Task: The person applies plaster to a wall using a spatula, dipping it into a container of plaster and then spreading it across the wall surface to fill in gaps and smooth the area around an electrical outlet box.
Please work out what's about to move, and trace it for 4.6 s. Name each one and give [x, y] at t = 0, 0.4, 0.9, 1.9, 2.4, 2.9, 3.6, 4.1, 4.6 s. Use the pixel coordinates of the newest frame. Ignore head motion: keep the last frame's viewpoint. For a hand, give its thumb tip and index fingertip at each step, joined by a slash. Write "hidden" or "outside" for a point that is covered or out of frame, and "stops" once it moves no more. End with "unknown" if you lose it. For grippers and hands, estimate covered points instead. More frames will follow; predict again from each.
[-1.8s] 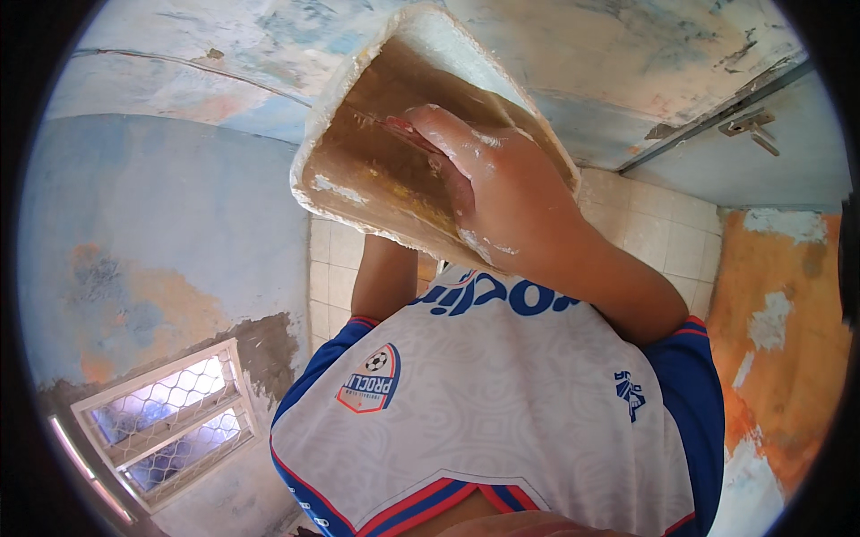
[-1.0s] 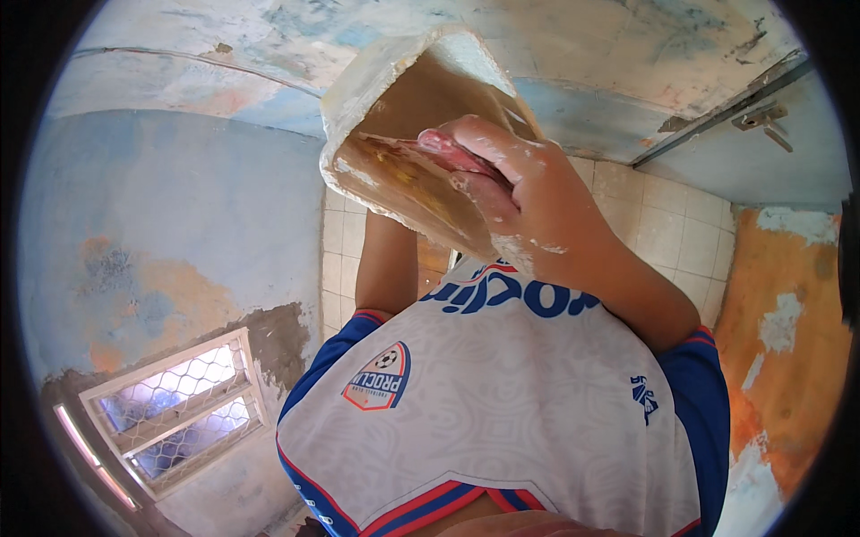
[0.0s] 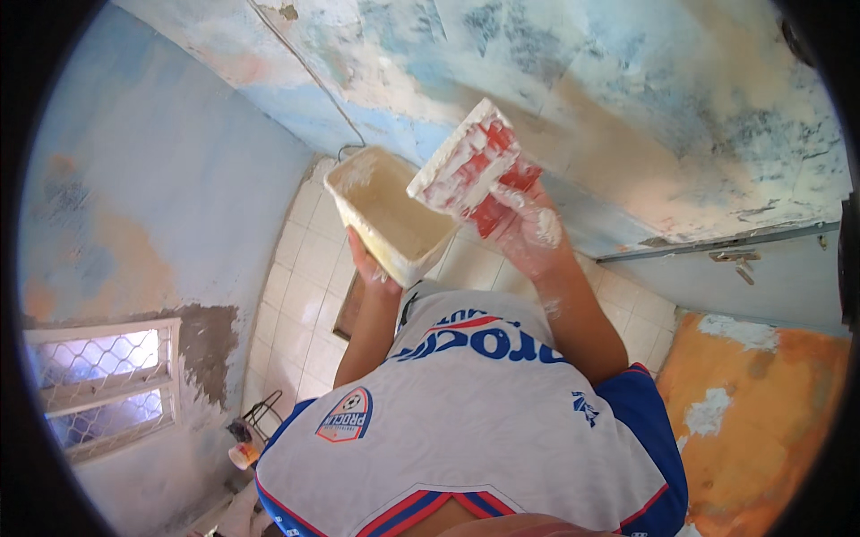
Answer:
white rectangular plastic plaster tub: [390, 215] [333, 214] [295, 191] [342, 118] [331, 132] [321, 151] [261, 137] [266, 130] [264, 125]
red plastic plaster spatula: [474, 168] [414, 136] [421, 125] [474, 154] [520, 130] [588, 111] [532, 100] [525, 88] [520, 89]
left hand: [347, 230]/[374, 202] [298, 230]/[322, 206] [266, 201]/[291, 179] [312, 117]/[343, 109] [302, 133]/[334, 122] [290, 155]/[316, 141] [237, 146]/[258, 135] [241, 133]/[266, 124] [241, 126]/[264, 119]
right hand: [495, 186]/[490, 146] [435, 149]/[437, 122] [433, 127]/[439, 111] [473, 161]/[505, 143] [527, 142]/[544, 127] [577, 125]/[597, 121] [504, 100]/[540, 93] [503, 91]/[519, 87] [508, 92]/[527, 87]

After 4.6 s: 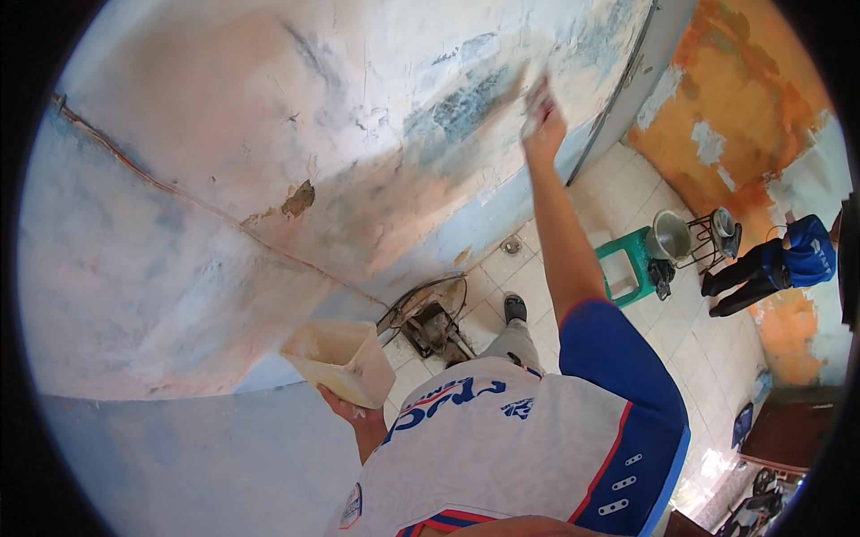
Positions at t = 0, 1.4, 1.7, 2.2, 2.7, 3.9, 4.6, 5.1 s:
white rectangular plastic plaster tub: [340, 360] [351, 352] [362, 337] [398, 309] [404, 292] [343, 355] [317, 367] [316, 367]
red plastic plaster spatula: [537, 99] [440, 187] [500, 99] [514, 99] [487, 117] [428, 162] [519, 122] [508, 131]
left hand: [320, 385]/[330, 357] [335, 380]/[348, 354] [351, 366]/[363, 345] [420, 331]/[401, 321] [404, 312]/[398, 300] [318, 377]/[337, 354] [293, 385]/[314, 366] unknown
right hand: [538, 106]/[536, 96] [454, 183]/[450, 171] [494, 137]/[496, 125] [513, 130]/[511, 118] [502, 143]/[500, 123] [445, 185]/[446, 167] [508, 149]/[515, 141] [504, 163]/[509, 157]

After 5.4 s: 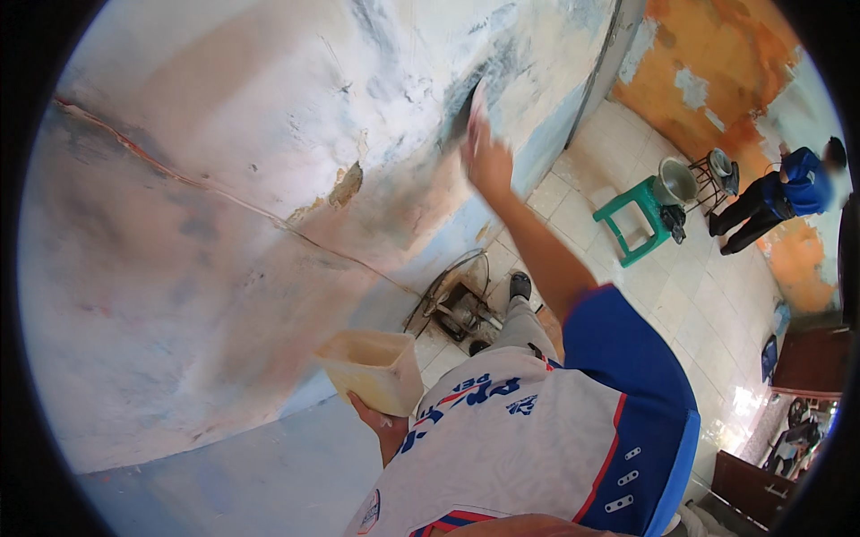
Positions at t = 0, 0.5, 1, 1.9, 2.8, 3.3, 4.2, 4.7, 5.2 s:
white rectangular plastic plaster tub: [371, 369] [374, 380] [377, 362] [388, 365] [435, 336] [468, 329] [445, 422] hidden hidden
red plastic plaster spatula: [478, 107] [516, 73] [554, 44] [427, 139] [509, 221] [533, 196] [473, 445] [441, 507] [410, 503]
left hand: [349, 393]/[367, 370] [353, 402]/[371, 377] [356, 388]/[374, 361] [369, 391]/[377, 361] [423, 373]/[416, 337] [461, 362]/[445, 328] [427, 466]/[395, 429] unknown
right hand: [472, 142]/[478, 122] [503, 106]/[511, 99] [552, 59]/[557, 56] [436, 175]/[439, 163] [525, 197]/[515, 191] [546, 181]/[527, 160] [511, 420]/[473, 441] [453, 493]/[430, 507] [434, 499]/[406, 498]

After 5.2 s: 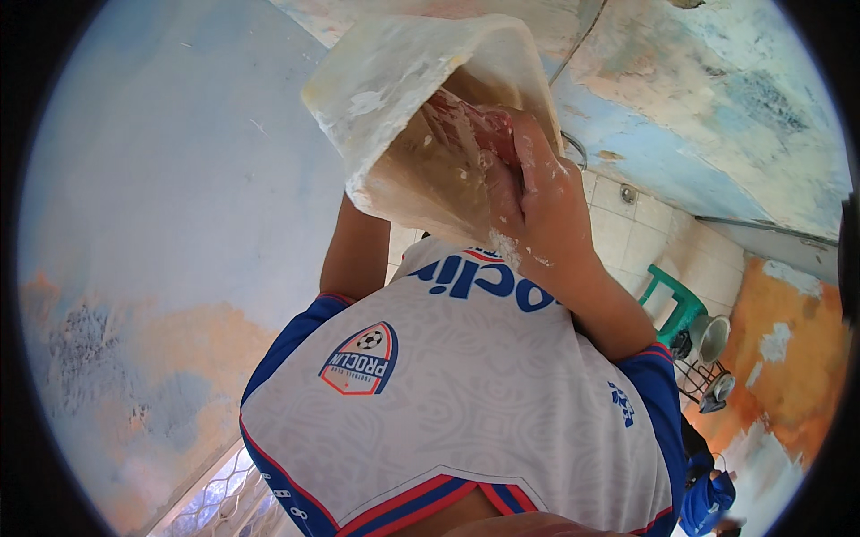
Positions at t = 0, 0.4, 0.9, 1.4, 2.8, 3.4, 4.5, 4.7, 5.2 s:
white rectangular plastic plaster tub: hidden hidden hidden hidden [495, 128] [563, 119] [506, 126] [504, 123] [490, 111]
red plastic plaster spatula: [470, 134] [437, 145] [435, 167] [465, 168] [610, 122] [688, 122] [688, 87] [776, 133] [778, 129]
right hand: [491, 166]/[485, 121] [465, 168]/[460, 121] [424, 152]/[408, 128] [462, 155]/[453, 141] [645, 136]/[632, 108] [708, 143]/[700, 112] [680, 101]/[709, 93] [742, 124]/[764, 126] [756, 127]/[769, 123]

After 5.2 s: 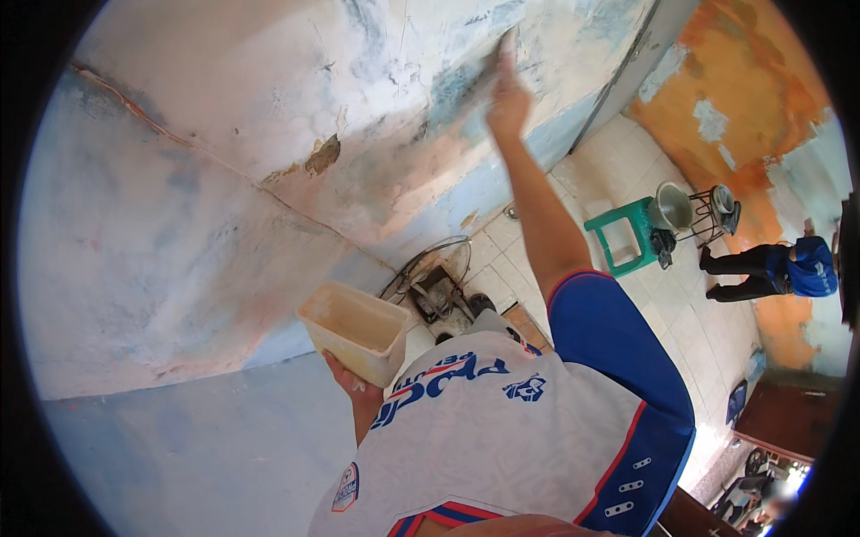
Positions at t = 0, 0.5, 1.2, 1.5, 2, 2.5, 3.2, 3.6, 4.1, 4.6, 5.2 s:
white rectangular plastic plaster tub: [355, 332] [348, 345] [339, 342] [343, 331] [347, 320] [361, 312] [344, 337] [350, 338] [342, 357] stops
red plastic plaster spatula: [508, 56] [520, 44] [432, 129] [517, 41] [509, 50] [509, 45] [441, 130] [517, 40] [537, 56] [547, 73] [544, 81]
left hand: [326, 350]/[345, 324] [315, 359]/[337, 334] [308, 361]/[331, 338] [311, 351]/[330, 326] [314, 341]/[334, 314] [326, 332]/[346, 306] [318, 358]/[337, 333] [316, 358]/[337, 333] [313, 378]/[331, 353] stops
right hand: [496, 84]/[498, 63] [504, 74]/[510, 61] [438, 146]/[440, 121] [513, 71]/[515, 55] [504, 83]/[510, 60] [504, 84]/[508, 58] [445, 148]/[440, 126] [506, 66]/[512, 47] [533, 73]/[540, 54] [544, 92]/[556, 74] [537, 95]/[552, 81]

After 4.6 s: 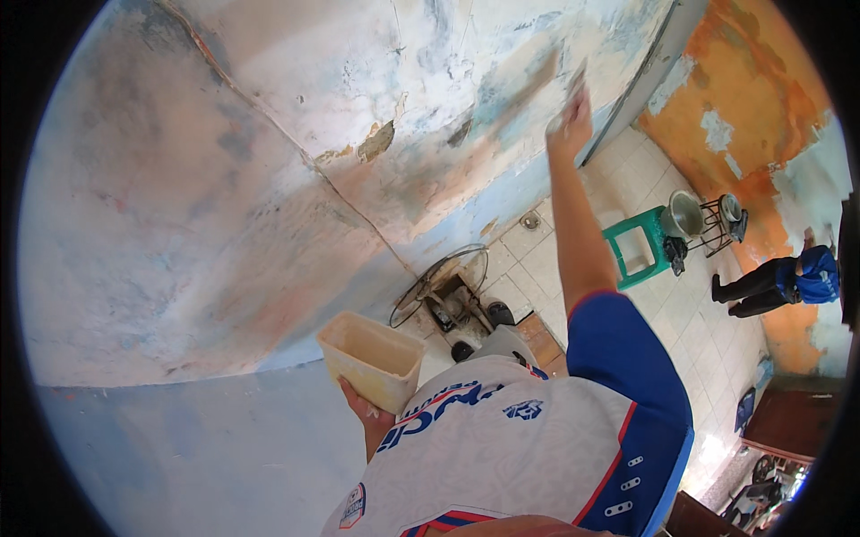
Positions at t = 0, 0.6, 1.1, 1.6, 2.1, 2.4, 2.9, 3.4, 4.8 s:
white rectangular plastic plaster tub: [371, 360] [368, 359] [370, 354] [368, 356] [372, 353] [377, 361] [387, 348] [398, 334] [424, 257]
red plastic plaster spatula: [576, 87] [573, 94] [524, 128] [479, 160] [449, 174] [573, 69] [527, 134] [453, 150] [570, 124]
right hand: [574, 105]/[585, 88] [566, 107]/[579, 95] [528, 149]/[532, 132] [490, 192]/[491, 174] [452, 196]/[453, 182] [571, 89]/[577, 74] [531, 151]/[532, 136] [447, 181]/[447, 151] [580, 120]/[572, 108]

